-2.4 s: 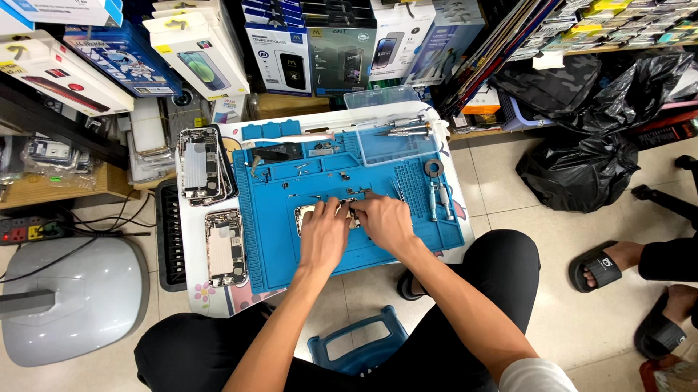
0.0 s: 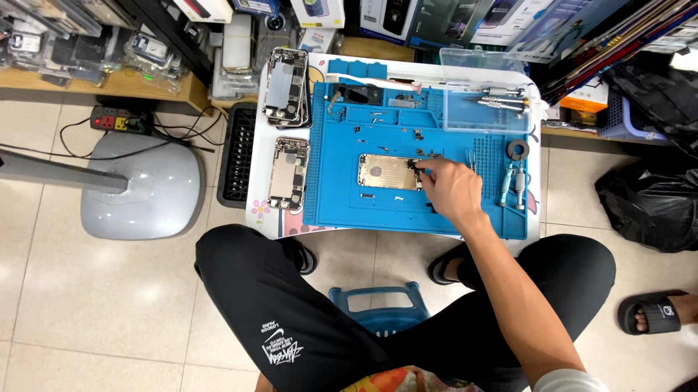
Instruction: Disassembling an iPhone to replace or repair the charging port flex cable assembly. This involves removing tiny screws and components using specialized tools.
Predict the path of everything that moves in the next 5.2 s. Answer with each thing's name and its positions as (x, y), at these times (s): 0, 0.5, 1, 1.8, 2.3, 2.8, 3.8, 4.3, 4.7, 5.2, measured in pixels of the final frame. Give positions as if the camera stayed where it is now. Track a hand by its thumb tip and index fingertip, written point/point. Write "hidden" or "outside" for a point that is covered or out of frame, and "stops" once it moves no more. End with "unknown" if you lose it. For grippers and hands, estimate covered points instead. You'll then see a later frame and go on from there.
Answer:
blue precision screwdriver: (506, 185) (506, 185) (506, 185) (506, 185) (506, 185) (510, 175) (524, 147) (534, 143) (530, 151) (514, 154)
right hand: (428, 177)/(420, 168) (431, 174)/(422, 167) (433, 173)/(424, 171) (468, 169)/(467, 167) (503, 180)/(512, 182) (509, 187)/(514, 191) (515, 150)/(526, 146) (553, 138)/(537, 145) (550, 143)/(530, 149) (534, 146)/(512, 147)

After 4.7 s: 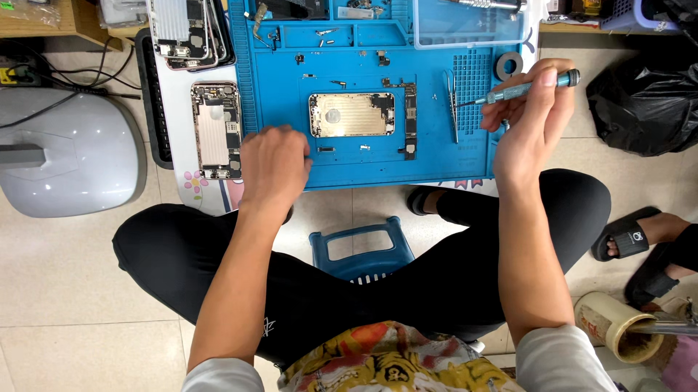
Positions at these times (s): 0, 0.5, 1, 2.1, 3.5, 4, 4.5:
blue precision screwdriver: (523, 89) (497, 99) (492, 107) (469, 121) (465, 122) (472, 118) (455, 131)
left hand: (306, 160)/(305, 156) (313, 159)/(309, 163) (337, 160)/(338, 165) (352, 162)/(359, 167) (362, 160)/(362, 158) (376, 160)/(373, 161) (371, 128)/(381, 132)
right hand: (551, 75)/(521, 82) (529, 82)/(498, 81) (521, 94)/(482, 101) (489, 110)/(453, 119) (469, 111)/(436, 121) (483, 105)/(443, 113) (428, 128)/(432, 125)

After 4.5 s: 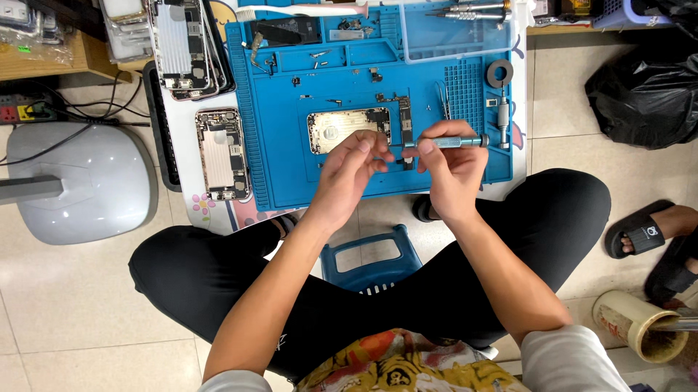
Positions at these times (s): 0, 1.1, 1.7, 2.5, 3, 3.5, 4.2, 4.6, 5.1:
blue precision screwdriver: (444, 143) (446, 162) (446, 160) (449, 169) (451, 175) (451, 175) (460, 167) stops
left hand: (367, 143)/(378, 145) (379, 157)/(389, 159) (382, 159)/(394, 159) (381, 161)/(395, 151) (394, 170)/(395, 153) (393, 171)/(395, 158) (400, 173)/(403, 163) (400, 176)/(398, 164) (401, 176)/(400, 168)
right hand: (422, 139)/(426, 136) (420, 153)/(420, 151) (419, 154)/(420, 151) (419, 164)/(422, 162) (420, 170)/(422, 168) (420, 172)/(422, 170) (434, 166)/(432, 164) stops

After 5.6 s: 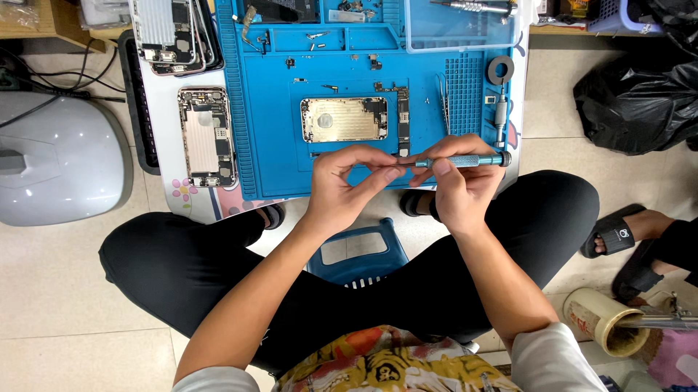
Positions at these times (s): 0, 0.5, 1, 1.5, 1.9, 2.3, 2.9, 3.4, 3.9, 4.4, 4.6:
blue precision screwdriver: (459, 161) (458, 159) (468, 111) (432, 104) (421, 106) (419, 107) (417, 108) (413, 109) (404, 107) (395, 104) (398, 103)
left hand: (400, 169)/(398, 160) (402, 169)/(399, 151) (387, 144)/(377, 121) stops
right hand: (436, 156)/(433, 157) (435, 154)/(431, 155) (454, 103)/(446, 107) (412, 96)/(415, 100) (402, 96)/(406, 101) (399, 97)/(404, 103) (398, 99)/(403, 104) (394, 98)/(396, 103) (388, 100)/(400, 101) (388, 91)/(394, 98) (387, 98)/(390, 97)

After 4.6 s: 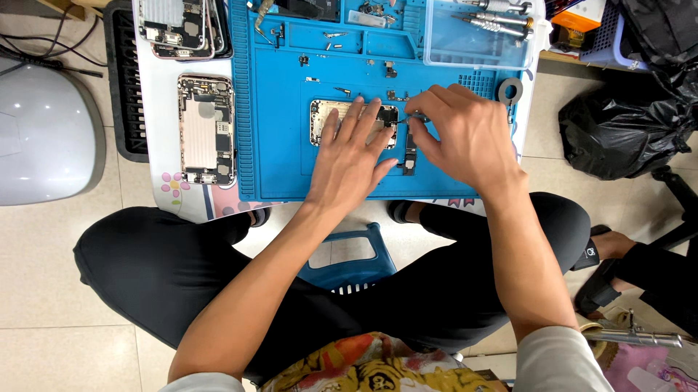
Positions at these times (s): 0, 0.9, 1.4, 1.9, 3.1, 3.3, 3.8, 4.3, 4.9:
right hand: (408, 111)/(410, 110) (418, 114)/(422, 118) (417, 104)/(436, 113) (418, 118)/(426, 114) (417, 120)/(422, 118) (418, 123)/(420, 116) (418, 124)/(426, 120) (418, 124)/(420, 116) (416, 122)/(425, 118)

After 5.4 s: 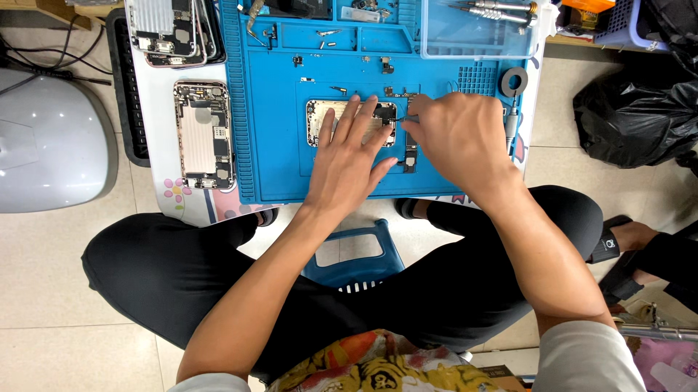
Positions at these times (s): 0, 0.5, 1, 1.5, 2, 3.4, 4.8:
blue precision screwdriver: (411, 118) (413, 119) (411, 119) (411, 120) (408, 119) (409, 120) (434, 106)
right hand: (417, 119)/(420, 113) (420, 122)/(419, 115) (419, 121)/(420, 116) (418, 122)/(414, 115) (416, 119)/(416, 117) (419, 121)/(418, 115) (421, 100)/(423, 100)

